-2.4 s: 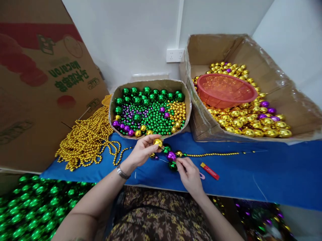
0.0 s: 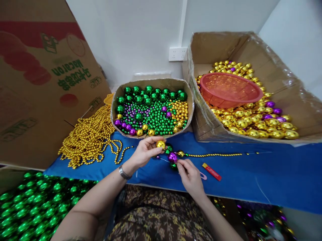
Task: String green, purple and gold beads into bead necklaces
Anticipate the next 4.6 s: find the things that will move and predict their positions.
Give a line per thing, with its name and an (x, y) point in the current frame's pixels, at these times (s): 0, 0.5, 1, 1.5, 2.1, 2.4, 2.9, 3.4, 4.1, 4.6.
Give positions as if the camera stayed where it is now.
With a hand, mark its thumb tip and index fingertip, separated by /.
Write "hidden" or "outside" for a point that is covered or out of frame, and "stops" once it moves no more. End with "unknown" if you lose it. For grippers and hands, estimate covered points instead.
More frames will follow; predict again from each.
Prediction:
long beading needle: (168, 151) (167, 151) (175, 149) (174, 149) (169, 148) (167, 150) (166, 152) (172, 176) (178, 159) (192, 148)
medium gold bead: (160, 145) (163, 145) (171, 143) (169, 143) (164, 143) (162, 145) (161, 147) (169, 173) hidden hidden
medium purple bead: (173, 157) (171, 158) (179, 157) (178, 155) (175, 156) (174, 157) (173, 159) (179, 178) (173, 171) hidden
small purple bead: hidden hidden hidden hidden (153, 129) (153, 133) (153, 137) (164, 170) hidden hidden
left hand: (163, 149)/(164, 139) (163, 148)/(165, 140) (150, 113)/(151, 113) (147, 115)/(150, 115) (152, 128)/(155, 127) (153, 131)/(154, 131) (152, 136)/(154, 135) (164, 171)/(166, 168) (181, 158)/(183, 157) (187, 187)/(187, 177)
right hand: (178, 163)/(175, 164) (175, 161)/(173, 155) (182, 160)/(181, 153) (182, 159)/(180, 152) (180, 159)/(178, 151) (179, 161)/(177, 153) (178, 162)/(176, 154) (182, 179)/(179, 170) (176, 165)/(172, 160) (188, 165)/(182, 162)

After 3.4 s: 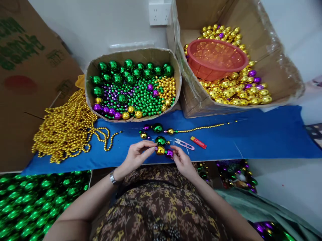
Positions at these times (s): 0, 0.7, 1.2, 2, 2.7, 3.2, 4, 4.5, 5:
multicolored bead necklace strand: (152, 129) (152, 129) (152, 129) (145, 129) (153, 127) stops
long beading needle: (164, 152) (168, 136) (181, 124) (254, 116) (165, 123) (156, 129) (158, 133) (156, 127) (163, 125)
medium gold bead: (160, 151) hidden hidden hidden (151, 144) stops
medium purple bead: (170, 153) (164, 147) hidden hidden (138, 146) stops
large green bead: (122, 99) (122, 99) (122, 99) (122, 99) (125, 96) (136, 115) (146, 120) (160, 132) (168, 132)
left hand: (155, 149)/(157, 146) (170, 134)/(172, 133) (178, 159)/(177, 151) (153, 145)/(155, 135) (133, 98)/(130, 92) (143, 119)/(136, 103) (143, 126)/(152, 115) (143, 122)/(137, 105) (158, 99)/(161, 98)
right hand: (173, 153)/(170, 146) (166, 142)/(162, 138) (177, 140)/(172, 138) (236, 126)/(231, 119) (173, 139)/(167, 135) (168, 143)/(162, 140) (167, 143)/(162, 141) (170, 142)/(165, 141) (174, 140)/(171, 141)

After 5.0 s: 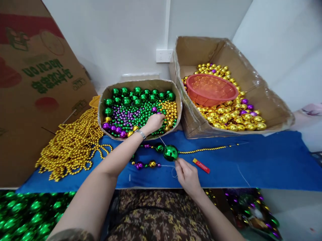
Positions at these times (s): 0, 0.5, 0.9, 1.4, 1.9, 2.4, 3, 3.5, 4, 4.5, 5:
long beading needle: (166, 146) (169, 143) (171, 142) (165, 146) (164, 147) (165, 150) (169, 152) (200, 143) (248, 145) (187, 141) (173, 141)
large green bead: (171, 153) (174, 151) (176, 150) (170, 153) (169, 154) (167, 156) (169, 164) (164, 163) (159, 162) (154, 161) (154, 161)
small gold bead: hidden hidden (163, 126) (155, 133) (156, 135) (160, 144) hidden hidden (162, 160) stops
left hand: (162, 120)/(164, 119) (165, 118)/(169, 118) (162, 123)/(165, 121) (154, 129)/(158, 130) (155, 132)/(155, 134) (162, 145)/(159, 141) (169, 145)/(171, 144) (179, 173)/(182, 163) (155, 166)/(164, 156) (155, 119)/(156, 115) (162, 117)/(163, 115)
right hand: (176, 162)/(173, 163) (180, 160)/(176, 161) (182, 161)/(178, 160) (178, 162)/(173, 162) (177, 163)/(172, 163) (173, 163)/(172, 162) (171, 156)/(166, 154) (195, 153)/(186, 150) (235, 146)/(226, 144) (189, 153)/(183, 149) (180, 156)/(174, 152)

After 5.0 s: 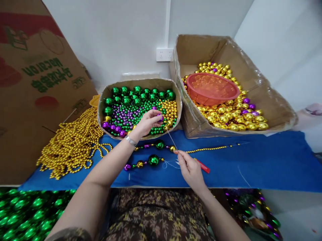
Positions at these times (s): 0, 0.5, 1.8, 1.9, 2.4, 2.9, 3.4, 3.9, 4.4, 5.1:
long beading needle: (173, 141) (164, 148) (167, 153) (165, 146) (168, 142) (166, 144) (167, 144) (169, 142) (169, 142) (165, 144)
medium purple bead: (160, 118) (151, 131) (162, 147) (170, 151) (173, 150) (171, 151) (171, 151) (174, 150) (175, 151) (171, 152)
small green bead: hidden hidden hidden hidden hidden (157, 130) (164, 140) (169, 142) (170, 144) (166, 145)
left hand: (162, 116)/(163, 114) (146, 125)/(153, 127) (160, 143)/(164, 140) (158, 137)/(163, 136) (158, 121)/(160, 121) (157, 127)/(157, 127) (167, 140)/(164, 133) (162, 115)/(164, 114) (134, 113)/(134, 112) (142, 120)/(143, 117)
right hand: (179, 156)/(174, 151) (173, 162)/(168, 157) (172, 160)/(167, 157) (174, 159)/(169, 158) (178, 157)/(173, 157) (176, 158)/(172, 157) (176, 158)/(173, 156) (179, 157)/(175, 155) (179, 158)/(176, 156) (176, 159)/(172, 158)

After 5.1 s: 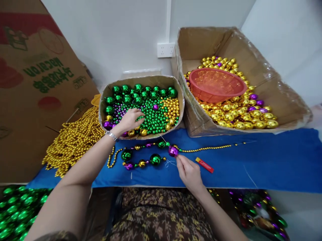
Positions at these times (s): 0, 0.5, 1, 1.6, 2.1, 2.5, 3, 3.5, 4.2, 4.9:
multicolored bead necklace strand: (152, 145) (152, 145) (152, 145) (152, 145) (152, 145) (152, 145) (152, 145) (152, 145) (152, 145) (148, 154)
long beading needle: (167, 143) (163, 144) (163, 145) (162, 144) (167, 145) (169, 145) (165, 144) (165, 145) (171, 157) (190, 131)
medium purple bead: (173, 151) (169, 152) (169, 153) (168, 149) (172, 152) (174, 153) (171, 152) (172, 152) (175, 161) hidden
medium gold bead: hidden (151, 128) (152, 131) (155, 138) (165, 141) (166, 141) (161, 140) (160, 142) (170, 156) (166, 160)
small purple bead: hidden hidden hidden hidden hidden hidden (145, 113) (150, 129) (166, 153) (169, 161)
left hand: (143, 119)/(145, 116) (150, 126)/(153, 123) (149, 128)/(151, 128) (155, 137)/(154, 132) (144, 119)/(151, 122) (139, 114)/(140, 111) (145, 112)/(147, 111) (150, 129)/(149, 128) (167, 149)/(167, 149) (183, 167)/(183, 146)
right hand: (178, 158)/(174, 158) (174, 160)/(170, 158) (175, 160)/(171, 159) (176, 159)/(171, 154) (173, 154)/(174, 149) (177, 154)/(177, 150) (176, 153)/(175, 149) (178, 155)/(176, 150) (179, 163)/(176, 156) (185, 153)/(178, 151)

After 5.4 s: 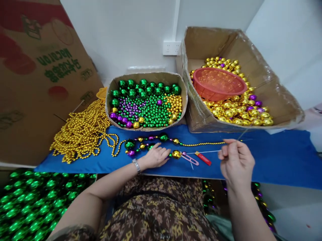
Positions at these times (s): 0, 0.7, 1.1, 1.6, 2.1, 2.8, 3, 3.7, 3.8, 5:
multicolored bead necklace strand: (153, 139) (161, 131) stops
long beading needle: (243, 133) (215, 134) (194, 132) (170, 137) (170, 143) (170, 146) (170, 146) (172, 147) (172, 146) (177, 133)
small green bead: (171, 155) (159, 151) stops
large green bead: hidden hidden (143, 90) (158, 120) (158, 124) (157, 127) (159, 127) (165, 134) (165, 134) (181, 140)
left hand: (167, 158)/(170, 151) (158, 113)/(156, 114) (151, 96)/(148, 92) (156, 114)/(159, 115) (152, 115)/(157, 116) (152, 118)/(156, 119) (153, 119)/(157, 121) (162, 132)/(162, 128) (162, 133)/(162, 128) (174, 107)/(174, 108)
right hand: (234, 141)/(227, 141) (208, 143)/(202, 140) (195, 145)/(189, 143) (179, 150)/(174, 147) (178, 155)/(173, 154) (177, 157)/(173, 156) (177, 157)/(173, 156) (177, 154)/(172, 153) (177, 154)/(172, 153) (186, 150)/(182, 152)

